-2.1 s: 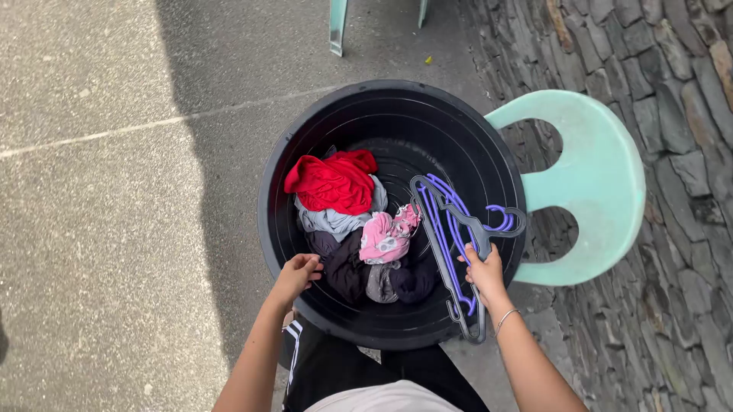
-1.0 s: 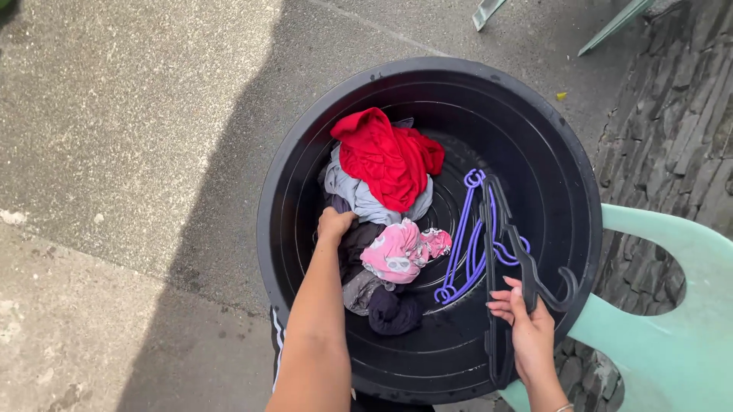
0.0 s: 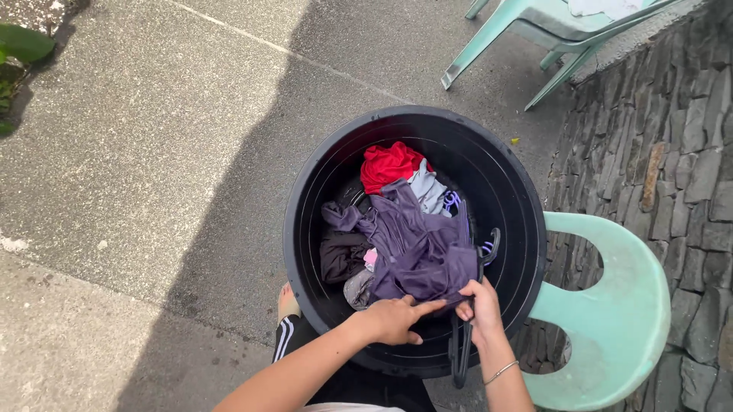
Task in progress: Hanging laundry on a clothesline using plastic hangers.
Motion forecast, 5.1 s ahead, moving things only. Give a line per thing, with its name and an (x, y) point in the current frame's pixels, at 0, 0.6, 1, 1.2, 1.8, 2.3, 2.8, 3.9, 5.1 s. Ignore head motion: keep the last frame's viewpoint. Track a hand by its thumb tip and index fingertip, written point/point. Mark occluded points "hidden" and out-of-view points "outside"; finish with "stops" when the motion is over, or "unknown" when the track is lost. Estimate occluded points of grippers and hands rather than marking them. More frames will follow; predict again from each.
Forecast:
purple zip jacket: (418, 250) (656, 255) outside outside outside (407, 208) (381, 280) (451, 278) (378, 304)
black plastic hanger: (472, 292) outside outside outside hidden (533, 208) (509, 65) outside (454, 288)
left hand: (419, 346)/(442, 302) (415, 281)/(408, 206) (482, 248)/(488, 210) (414, 232)/(414, 199) (456, 167)/(466, 167) (482, 128)/(477, 118) (516, 249)/(500, 177) (231, 230)/(250, 207) (438, 256)/(436, 246)
right hand: (465, 287)/(465, 282) outside unknown

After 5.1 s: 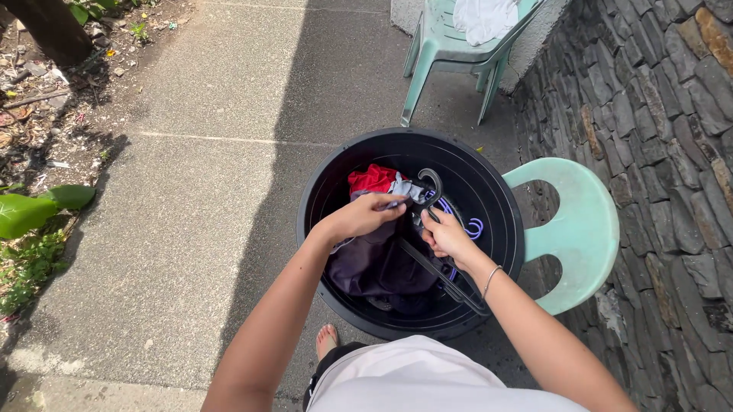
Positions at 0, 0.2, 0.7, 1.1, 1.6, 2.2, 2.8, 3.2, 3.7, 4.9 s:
purple zip jacket: (376, 261) (370, 242) (386, 256) (381, 241) (352, 222) (381, 196) (379, 196) (390, 212) (415, 204) (413, 228)
black plastic hanger: (424, 229) (424, 236) (466, 239) (466, 216) (379, 168) (400, 109) (402, 99) (418, 97) (424, 93) (439, 118)
left hand: (400, 203)/(402, 205) (391, 266)/(388, 247) (397, 225)/(387, 214) (383, 199)/(365, 190) (303, 168)/(287, 159) (338, 131)/(314, 129) (333, 121)/(314, 123) (337, 115)/(319, 111) (359, 140)/(347, 112) (367, 170)/(326, 156)
right hand: (422, 211)/(425, 227) (427, 221)/(434, 243) (501, 218)/(446, 236) (415, 241)/(411, 218) (473, 151)/(474, 147) (454, 121)/(458, 131) (440, 179)/(458, 97) (446, 152)/(465, 137) (490, 94)/(517, 81) (483, 155)/(502, 120)

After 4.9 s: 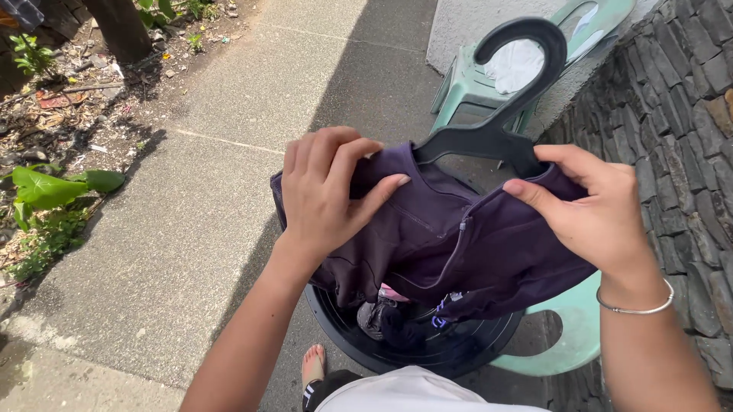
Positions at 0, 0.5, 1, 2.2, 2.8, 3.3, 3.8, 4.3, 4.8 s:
purple zip jacket: (435, 240) (398, 259) (392, 267) (397, 266) (394, 262) (393, 260) stops
black plastic hanger: (479, 143) (434, 189) (432, 209) stops
left hand: (404, 180)/(371, 162) (359, 306)/(353, 299) (369, 325)/(344, 333) (344, 319)/(335, 314) (349, 312)/(344, 308) (360, 316)/(350, 310) (374, 314)/(371, 295) (376, 303)/(371, 298) (375, 299)/(371, 300)
right hand: (509, 187)/(531, 158) (444, 217)/(455, 211) (441, 241)/(455, 231) (383, 336)/(381, 346) (382, 327)/(377, 333) (372, 324)/(370, 322) (378, 313)/(378, 309) stops

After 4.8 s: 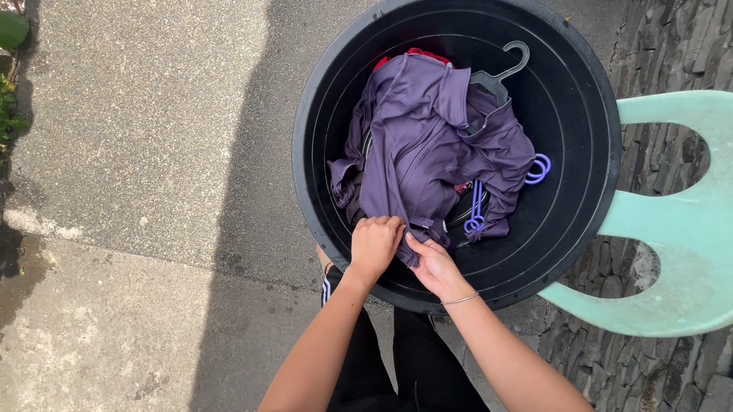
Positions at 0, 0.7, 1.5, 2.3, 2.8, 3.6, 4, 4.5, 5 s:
left hand: (403, 226)/(397, 226) (273, 196)/(268, 199) (398, 228)/(395, 225) (390, 231)/(392, 231) (163, 242)/(138, 205) (393, 233)/(402, 248) (380, 232)/(380, 236) (394, 223)/(388, 222) (370, 200)/(361, 191)
right hand: (411, 235)/(405, 231) (413, 234)/(408, 233) (410, 235)/(404, 231) (416, 229)/(409, 227) (417, 229)/(412, 227) (418, 236)/(408, 235) (421, 241)/(421, 244) (427, 232)/(422, 227) (434, 221)/(432, 225)

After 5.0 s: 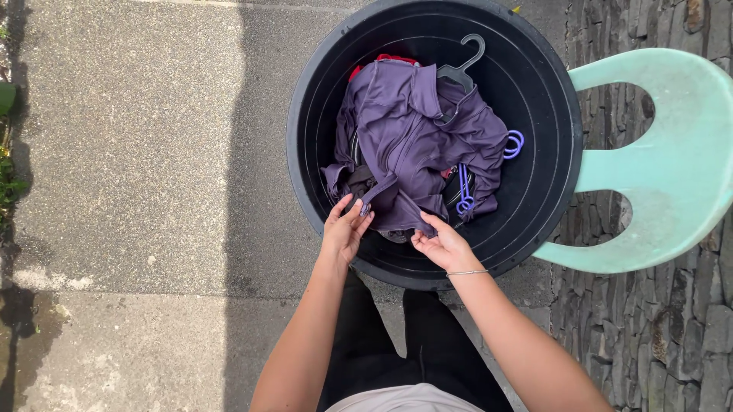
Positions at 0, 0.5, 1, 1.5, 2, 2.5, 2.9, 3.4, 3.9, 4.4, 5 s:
purple zip jacket: (408, 147) (410, 149) (410, 155) (420, 149) (428, 148) (431, 147) (426, 151) (425, 157) (433, 150) stops
left hand: (359, 202)/(350, 196) (341, 201)/(341, 194) (309, 213)/(312, 205) (294, 218)/(299, 210) (295, 218)/(300, 211) (298, 216)/(302, 211) (296, 216)/(300, 210) (326, 217)/(327, 212) (382, 237)/(374, 235) (394, 231)/(380, 228) (405, 232)/(386, 223)
right hand: (423, 214)/(422, 218) (418, 233)/(403, 245) (421, 244)/(422, 249) (369, 231)/(368, 224) (366, 229)/(363, 223) (368, 230)/(367, 226) (421, 224)/(421, 221) (532, 333)/(547, 348) (480, 230)/(472, 233) (442, 222)/(437, 224) (428, 224)/(429, 225)

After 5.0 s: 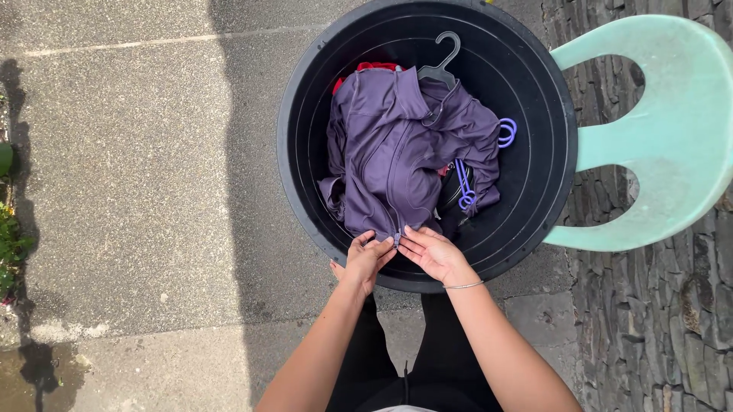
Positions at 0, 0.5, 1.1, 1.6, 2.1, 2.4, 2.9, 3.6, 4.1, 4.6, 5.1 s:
left hand: (389, 239)/(373, 233) (395, 239)/(375, 224) (391, 235)/(374, 227) (396, 232)/(380, 225) (402, 239)/(389, 230) (396, 230)/(387, 229) (402, 235)/(388, 229) (396, 237)/(380, 223) (398, 236)/(380, 226) stops

